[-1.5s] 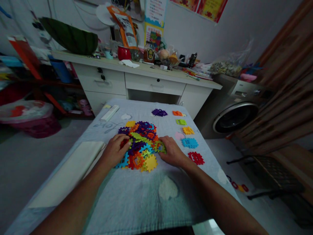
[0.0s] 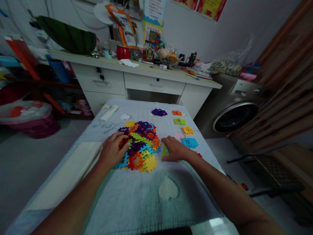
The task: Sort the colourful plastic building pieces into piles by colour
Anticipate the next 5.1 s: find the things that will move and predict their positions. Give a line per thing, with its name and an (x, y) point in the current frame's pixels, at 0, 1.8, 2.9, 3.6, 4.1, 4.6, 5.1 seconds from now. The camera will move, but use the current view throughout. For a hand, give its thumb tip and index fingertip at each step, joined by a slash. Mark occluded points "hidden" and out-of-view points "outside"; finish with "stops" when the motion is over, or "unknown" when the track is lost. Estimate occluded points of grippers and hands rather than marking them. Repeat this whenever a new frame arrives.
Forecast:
green triangle piece: (165, 151) (186, 122) stops
purple building piece: hidden hidden hidden (156, 130) (159, 117) (157, 110) hidden
right hand: (163, 161)/(161, 142) (189, 119)/(189, 117) (158, 139)/(155, 141) (155, 135)/(155, 130) (161, 115)/(163, 114) unknown

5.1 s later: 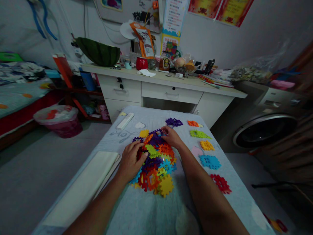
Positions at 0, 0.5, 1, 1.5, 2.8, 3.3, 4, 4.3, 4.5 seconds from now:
purple building piece: (161, 133) (175, 127) (175, 124) hidden hidden hidden hidden hidden hidden
purple building piece: hidden hidden hidden (162, 137) (177, 125) (180, 126) hidden hidden hidden
blue square frame piece: hidden (164, 138) (164, 138) (164, 138) (164, 138) (164, 138) (166, 134) (185, 135) (205, 145)
right hand: (162, 138)/(161, 131) (176, 128)/(179, 125) (178, 129)/(180, 124) (162, 139)/(161, 136) (178, 129)/(177, 124) (168, 136)/(167, 134) (169, 133)/(170, 131) (185, 133)/(185, 132) (203, 143)/(202, 142)

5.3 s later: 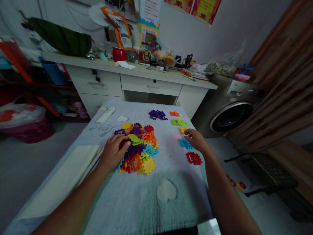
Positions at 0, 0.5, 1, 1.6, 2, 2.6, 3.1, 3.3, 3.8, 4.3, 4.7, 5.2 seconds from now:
green square piece: hidden hidden (146, 143) (149, 143) (149, 145) (158, 137) (156, 140) (156, 141) (175, 123) (181, 122) (178, 122) (178, 122)
yellow solid square piece: (149, 166) (149, 166) (149, 166) (149, 166) (149, 166) (149, 166) (149, 166) (149, 166) (149, 166) (149, 166) (149, 166) (152, 156)
left hand: (130, 143)/(129, 139) (129, 143)/(128, 140) (131, 144)/(131, 140) (132, 144)/(131, 140) (132, 144)/(131, 140) (148, 179)/(149, 151) (147, 162)/(146, 156) (146, 156)/(143, 152) (142, 148)/(139, 146) (128, 139)/(127, 137) (125, 139)/(123, 133) (128, 141)/(126, 136)
right hand: (185, 137)/(183, 136) (154, 147)/(150, 141) (154, 147)/(153, 145) (153, 145)/(153, 142) (154, 145)/(153, 145) (164, 140)/(162, 139) (157, 145)/(159, 138) (156, 146)/(158, 139) (174, 127)/(176, 124) (184, 122)/(186, 123) (182, 121)/(182, 122) (152, 166)/(149, 149)

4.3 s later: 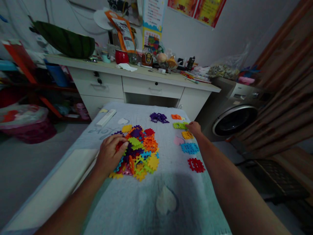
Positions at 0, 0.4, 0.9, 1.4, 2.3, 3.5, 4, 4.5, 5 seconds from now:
yellow solid square piece: (153, 163) (153, 163) (152, 163) (177, 137) (183, 135) stops
green solid square piece: hidden hidden hidden (151, 163) (151, 163) (163, 151) (182, 124) (181, 126) (181, 126)
left hand: (127, 143)/(127, 142) (124, 143)/(122, 137) (127, 145)/(126, 140) stops
right hand: (186, 125)/(188, 126) (184, 125)/(184, 125) (152, 174)/(149, 154) (176, 142)/(174, 132) (158, 160)/(155, 148) (162, 159)/(162, 145) (184, 128)/(182, 121) (187, 126)/(184, 120) (153, 149)/(150, 141)

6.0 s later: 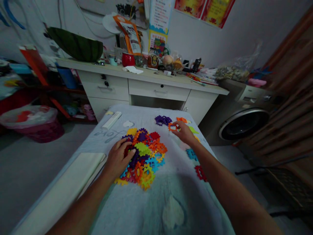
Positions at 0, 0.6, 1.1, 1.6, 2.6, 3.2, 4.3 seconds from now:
orange square frame piece: (173, 127) (184, 119) stops
orange building piece: hidden (162, 148) (162, 148) (162, 148) (167, 142) (168, 145) (189, 119)
right hand: (173, 131)/(172, 125) (188, 122)/(188, 119) (190, 123)/(188, 120) (188, 123)/(185, 123) (168, 143)/(164, 141) (169, 150)/(167, 142) (189, 123)/(190, 118)

